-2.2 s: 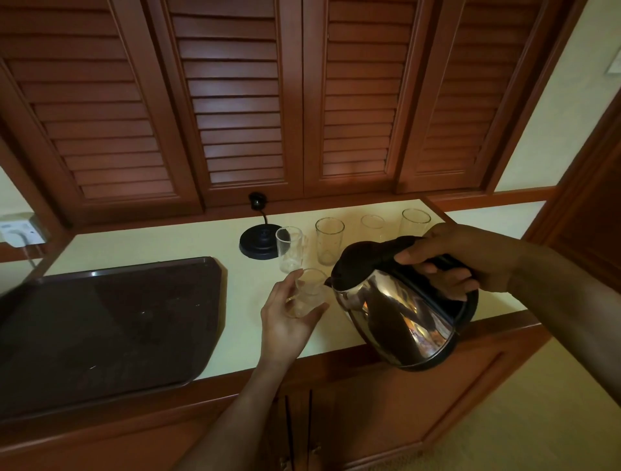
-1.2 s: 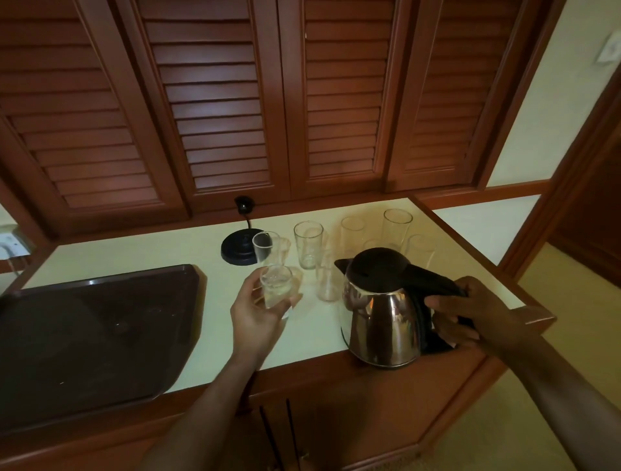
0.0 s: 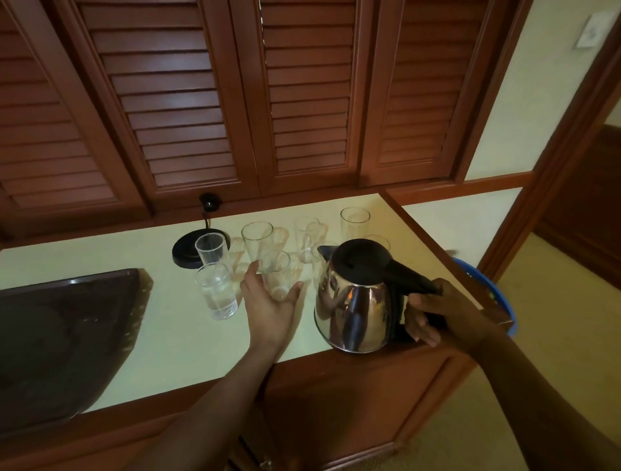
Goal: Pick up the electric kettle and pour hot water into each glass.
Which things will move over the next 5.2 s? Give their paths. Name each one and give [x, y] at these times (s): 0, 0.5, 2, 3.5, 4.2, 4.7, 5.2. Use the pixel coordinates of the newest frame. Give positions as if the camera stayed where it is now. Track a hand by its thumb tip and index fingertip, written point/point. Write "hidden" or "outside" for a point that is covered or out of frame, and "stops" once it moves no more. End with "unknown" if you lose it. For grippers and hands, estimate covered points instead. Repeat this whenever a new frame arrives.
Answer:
clear drinking glass: [278, 275] [284, 276] [289, 281] stops
left hand: [301, 282]/[262, 260] [303, 285]/[275, 256] [310, 290]/[282, 261] stops
right hand: [404, 295]/[417, 320] [406, 293]/[419, 319] [356, 242]/[393, 253] [355, 241]/[389, 254] stops

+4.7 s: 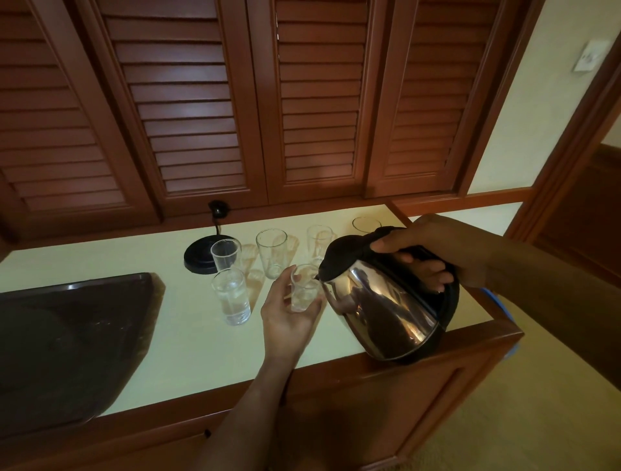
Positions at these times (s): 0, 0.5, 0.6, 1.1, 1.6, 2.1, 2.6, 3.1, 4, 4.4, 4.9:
steel electric kettle with black handle: [383, 297] [383, 297] [383, 298] [381, 300] [402, 302] [438, 293] [446, 290] [445, 290] [448, 285] [454, 275] [455, 276]
clear drinking glass: [305, 287] [305, 287] [305, 287] [302, 287] [292, 284] stops
clear drinking glass: hidden hidden hidden hidden [340, 276] [340, 276] [340, 276] [343, 269] [356, 284] stops
left hand: [324, 296]/[299, 268] [325, 297]/[297, 267] [324, 297]/[297, 268] [321, 296]/[291, 266] [310, 289]/[280, 263] [308, 297]/[281, 274] [360, 304]/[337, 286] [364, 273]/[340, 260] [373, 290]/[345, 265] [373, 291]/[350, 263] [375, 291]/[351, 265]
right hand: [379, 251]/[411, 263] [377, 250]/[410, 263] [377, 251]/[410, 264] [392, 256]/[421, 276] [442, 280]/[462, 308] [488, 284]/[500, 312] [483, 285]/[503, 311] [489, 284]/[505, 310] [476, 248]/[498, 271] [465, 233]/[491, 253] [453, 232]/[483, 251]

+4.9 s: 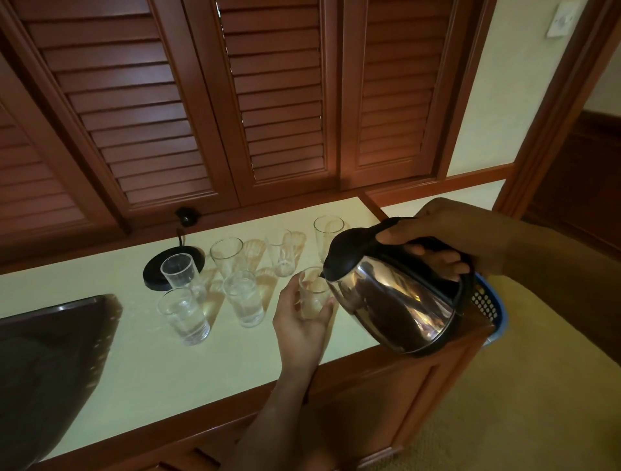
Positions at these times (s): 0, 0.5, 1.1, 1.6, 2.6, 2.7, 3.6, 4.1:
steel electric kettle with black handle: [392, 288] [395, 291] [395, 292] [396, 294] [396, 297] [397, 297] [393, 301] [403, 300]
right hand: [385, 240]/[422, 258] [387, 243]/[424, 259] [384, 245]/[422, 260] [383, 242]/[424, 261] [385, 245]/[423, 263] [384, 244]/[423, 263] [390, 245]/[424, 268] [441, 265]/[467, 295]

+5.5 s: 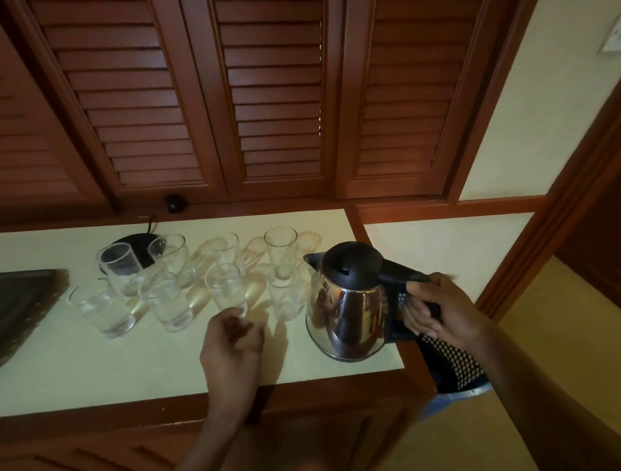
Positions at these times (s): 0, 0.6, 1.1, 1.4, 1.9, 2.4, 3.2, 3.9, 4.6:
left hand: [260, 328]/[242, 313] [302, 293]/[284, 270] [301, 293]/[280, 266] [301, 294]/[283, 268] [302, 298]/[282, 269] stops
right hand: [399, 285]/[421, 316] [396, 283]/[415, 317] [379, 256]/[408, 291] [358, 242]/[393, 275] [336, 234]/[376, 264] [331, 228]/[370, 260] [329, 232]/[371, 260] [331, 227]/[372, 254] [331, 224]/[370, 250]

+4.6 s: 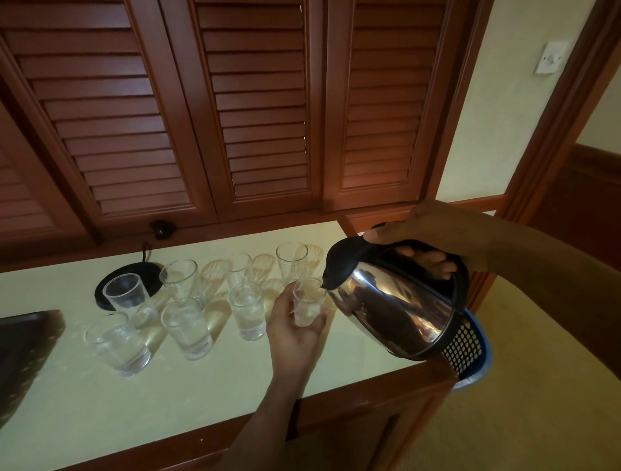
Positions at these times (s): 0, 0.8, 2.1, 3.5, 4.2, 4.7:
steel electric kettle with black handle: [391, 295] [393, 296] [381, 299] [347, 255] [347, 252] [343, 251]
clear dark-rimmed drinking glass: [292, 262] [292, 262] [292, 262] [294, 259] [293, 237] [293, 237]
left hand: [328, 310]/[303, 281] [328, 309]/[303, 281] [324, 306]/[300, 278] [297, 281]/[279, 255] [303, 249]/[287, 233] [305, 248]/[290, 227]
right hand: [370, 234]/[406, 254] [369, 235]/[408, 255] [402, 256]/[424, 284] [394, 230]/[391, 264] [390, 228]/[394, 258] [389, 225]/[393, 257]

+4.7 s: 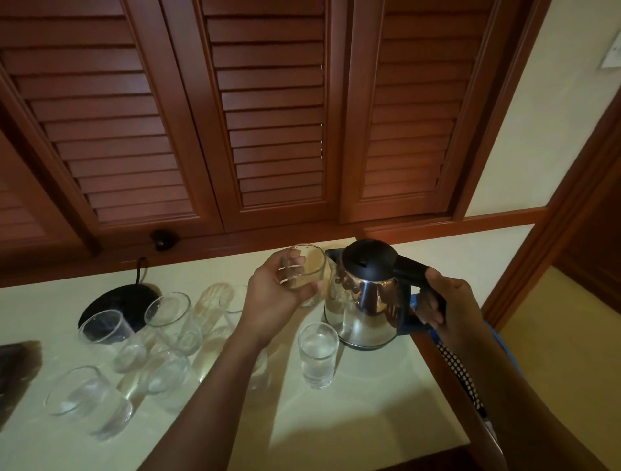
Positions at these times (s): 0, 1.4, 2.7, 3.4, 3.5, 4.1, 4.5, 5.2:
steel electric kettle with black handle: [367, 295] [393, 259] [398, 263] [400, 267] [400, 268] [406, 270] stops
clear dark-rimmed drinking glass: [305, 274] [309, 282] [312, 284] stops
left hand: [319, 286]/[302, 258] [324, 298]/[303, 264] [328, 300]/[306, 266] [325, 302]/[305, 269] stops
right hand: [429, 268]/[430, 305] [373, 185]/[420, 207] [373, 190]/[419, 210] [380, 195]/[420, 215] [381, 197]/[420, 216] [380, 192]/[424, 216] stops

